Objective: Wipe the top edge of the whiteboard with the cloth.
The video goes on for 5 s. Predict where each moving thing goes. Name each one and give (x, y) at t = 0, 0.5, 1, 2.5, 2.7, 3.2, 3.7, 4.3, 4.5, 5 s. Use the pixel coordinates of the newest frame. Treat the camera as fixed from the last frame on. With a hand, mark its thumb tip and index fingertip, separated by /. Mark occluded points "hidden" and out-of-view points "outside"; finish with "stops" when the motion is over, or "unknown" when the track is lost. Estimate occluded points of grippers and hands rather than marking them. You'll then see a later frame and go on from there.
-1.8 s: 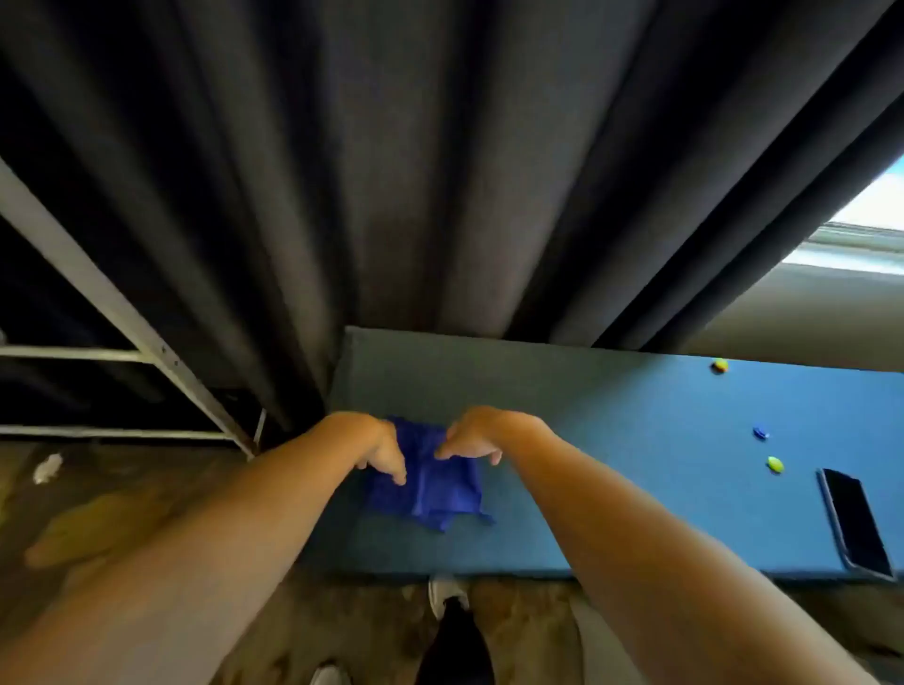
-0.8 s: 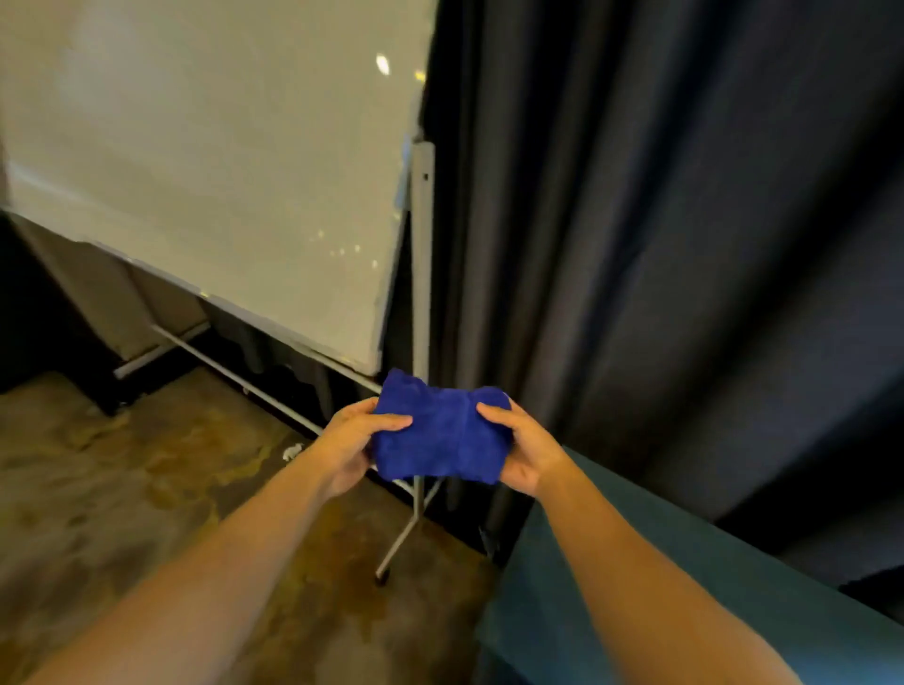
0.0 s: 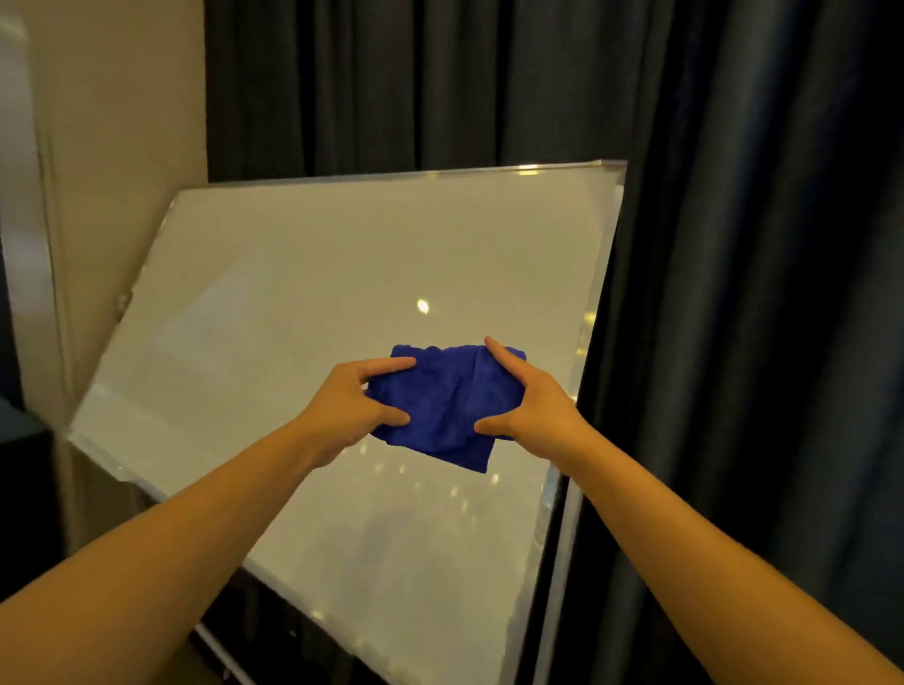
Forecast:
blue cloth: (445, 404) (454, 178) (465, 155) (467, 160) (425, 169) (466, 170) (545, 150) (618, 110) (599, 145) (562, 257)
left hand: (412, 418)/(420, 361) (429, 190)/(435, 150) (452, 153)/(454, 155) (419, 199)/(408, 162) (423, 197)/(410, 162) (454, 203)/(443, 164) (485, 207)/(479, 161) (535, 226)/(533, 172) (542, 227)/(535, 171) (536, 271)/(554, 219)
right hand: (470, 420)/(485, 334) (484, 195)/(489, 133) (495, 153)/(494, 148) (460, 175)/(487, 150) (417, 190)/(430, 164) (467, 194)/(478, 166) (535, 178)/(568, 148) (600, 131)/(654, 88) (579, 167)/(627, 138) (537, 271)/(580, 250)

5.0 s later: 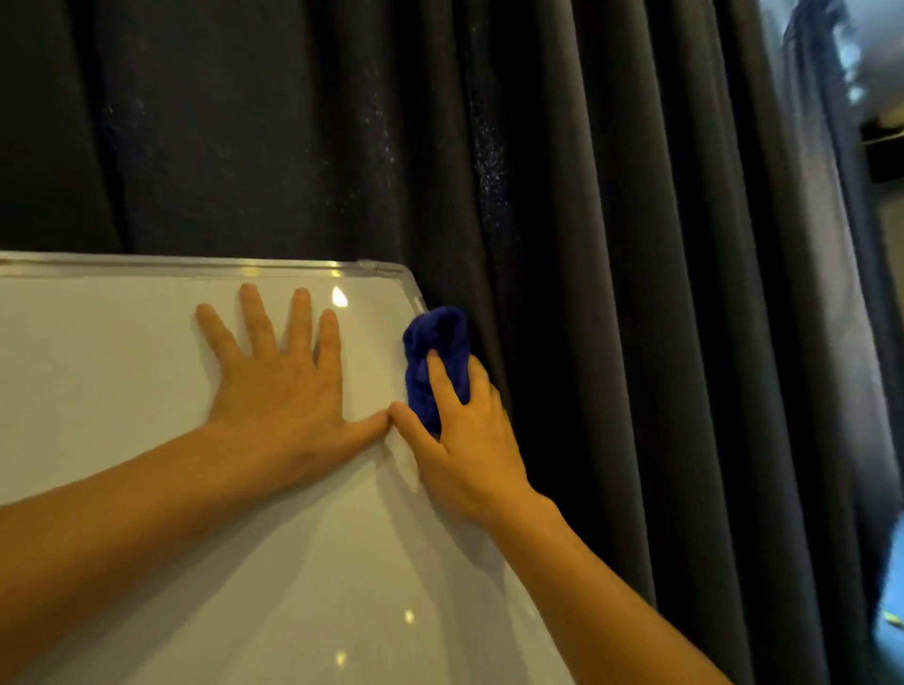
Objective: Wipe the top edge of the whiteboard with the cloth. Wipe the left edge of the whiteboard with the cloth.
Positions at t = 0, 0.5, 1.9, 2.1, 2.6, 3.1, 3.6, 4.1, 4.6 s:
blue cloth: (439, 353) (459, 341) outside outside outside outside outside outside hidden
left hand: (392, 398)/(324, 294) (411, 409)/(382, 296) outside outside outside outside outside outside unknown
right hand: (389, 398)/(432, 336) (405, 364)/(447, 306) outside outside outside outside outside outside unknown

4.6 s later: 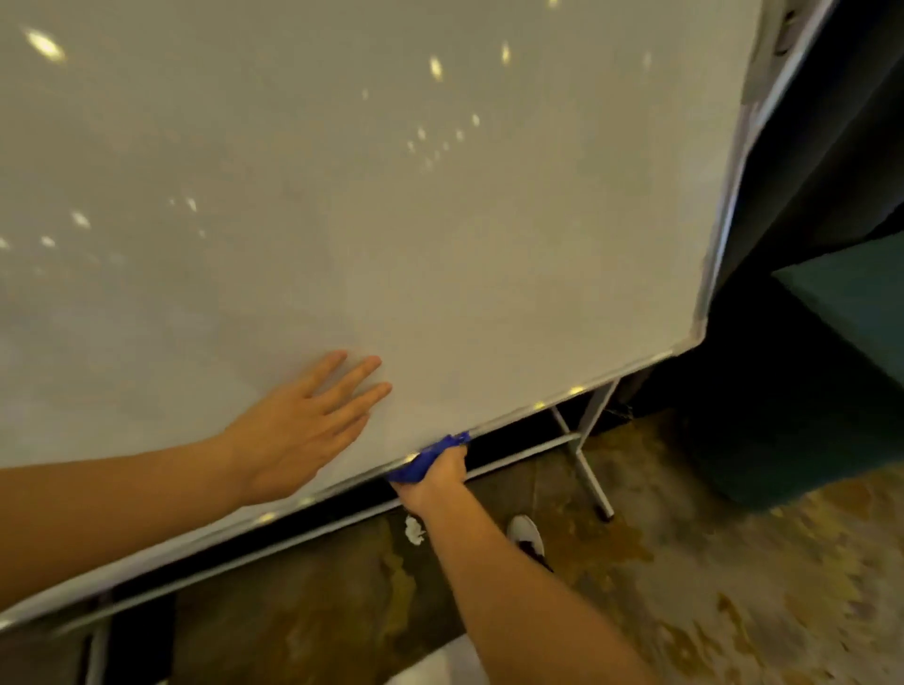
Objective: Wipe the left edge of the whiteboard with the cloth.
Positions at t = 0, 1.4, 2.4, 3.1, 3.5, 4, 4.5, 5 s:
blue cloth: (424, 460) (278, 541) (103, 621) (49, 639) outside outside outside outside
left hand: (333, 445)/(377, 399) (292, 481)/(306, 483) (171, 517)/(245, 523) (40, 559)/(141, 552) outside/(112, 570) outside/(18, 579) outside outside
right hand: (454, 420)/(415, 410) (306, 529)/(290, 539) (106, 611)/(106, 616) (35, 622)/(39, 629) outside outside outside outside

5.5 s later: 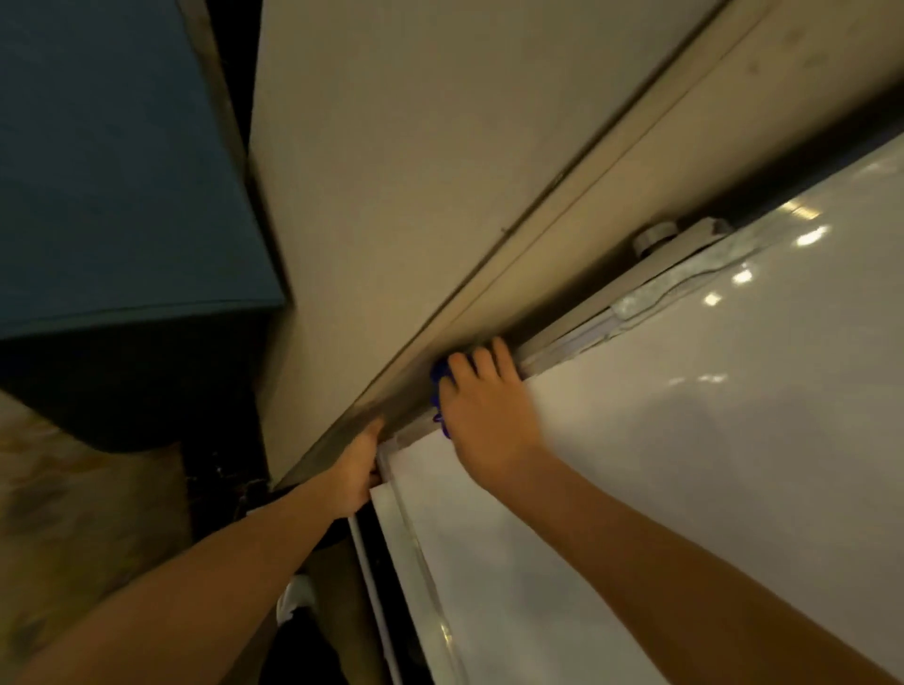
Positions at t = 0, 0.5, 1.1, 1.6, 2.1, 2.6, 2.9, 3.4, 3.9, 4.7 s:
blue cloth: (441, 379) (467, 364) (442, 382) (596, 320) outside (880, 141) outside outside outside outside
left hand: (388, 413)/(404, 435) (365, 418)/(358, 455) (402, 406)/(410, 439) (462, 389)/(459, 422) (628, 354)/(653, 288) (711, 361)/(742, 273) (810, 344)/(834, 239) outside outside outside
right hand: (457, 414)/(451, 373) (465, 419)/(475, 349) (428, 439)/(426, 384) (601, 364)/(640, 289) (777, 196)/outside (845, 219)/(863, 137) outside outside outside outside

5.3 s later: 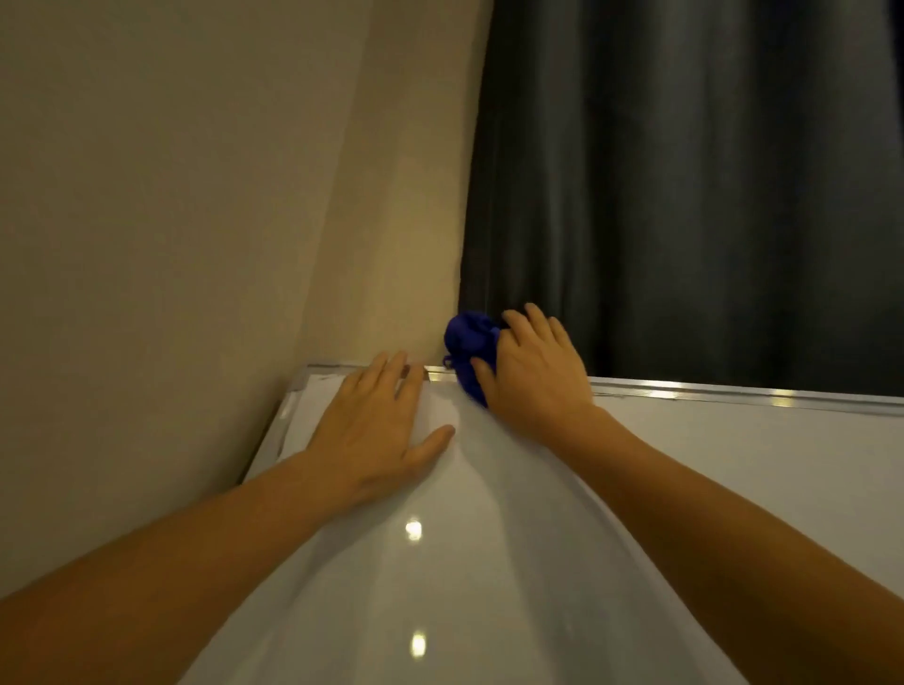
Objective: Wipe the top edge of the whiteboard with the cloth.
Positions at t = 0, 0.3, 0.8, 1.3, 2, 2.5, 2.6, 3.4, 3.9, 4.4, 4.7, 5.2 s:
blue cloth: (473, 349) (482, 348) (683, 377) (742, 370) outside outside outside outside outside outside outside outside
left hand: (448, 424)/(417, 355) (515, 420)/(467, 344) (584, 469)/(491, 385) (769, 531)/(666, 405) outside outside outside outside outside outside outside outside
right hand: (476, 355)/(495, 332) (474, 377)/(462, 330) (662, 405)/(669, 358) (750, 396)/(735, 349) outside outside outside outside outside outside outside outside

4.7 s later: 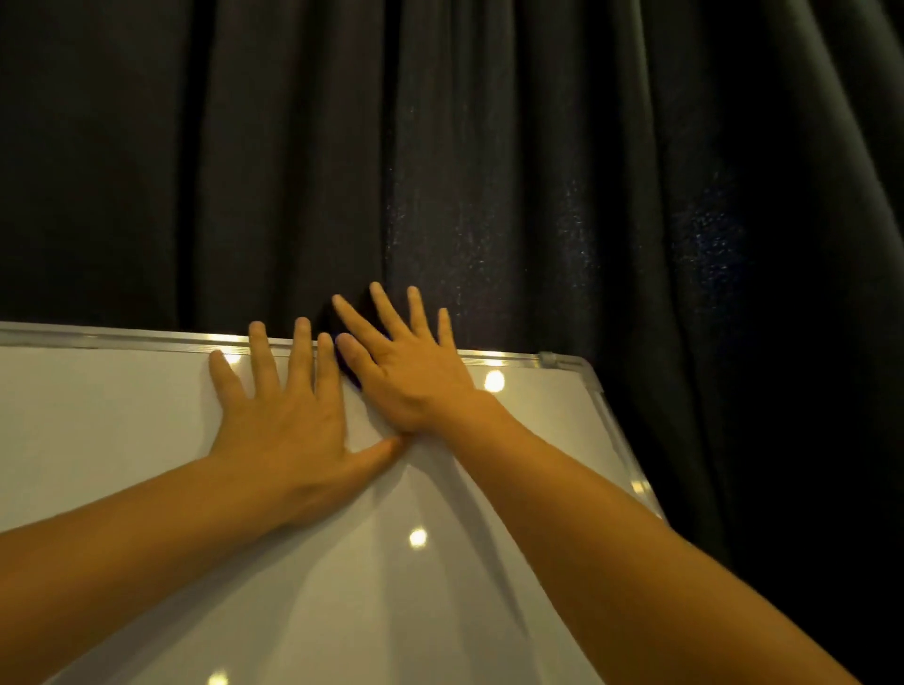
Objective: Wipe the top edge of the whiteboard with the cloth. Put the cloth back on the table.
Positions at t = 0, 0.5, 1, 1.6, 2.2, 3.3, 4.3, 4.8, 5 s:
blue cloth: (426, 352) (422, 360) (450, 354) (594, 343) (609, 351) hidden hidden hidden hidden
left hand: (406, 427)/(321, 323) (507, 454)/(421, 349) (548, 467)/(450, 362) (567, 481)/(475, 366) (600, 516)/(534, 396) unknown
right hand: (342, 343)/(338, 297) (430, 348)/(415, 315) (464, 349)/(441, 328) (634, 350)/(618, 347) (597, 387)/(591, 354) unknown

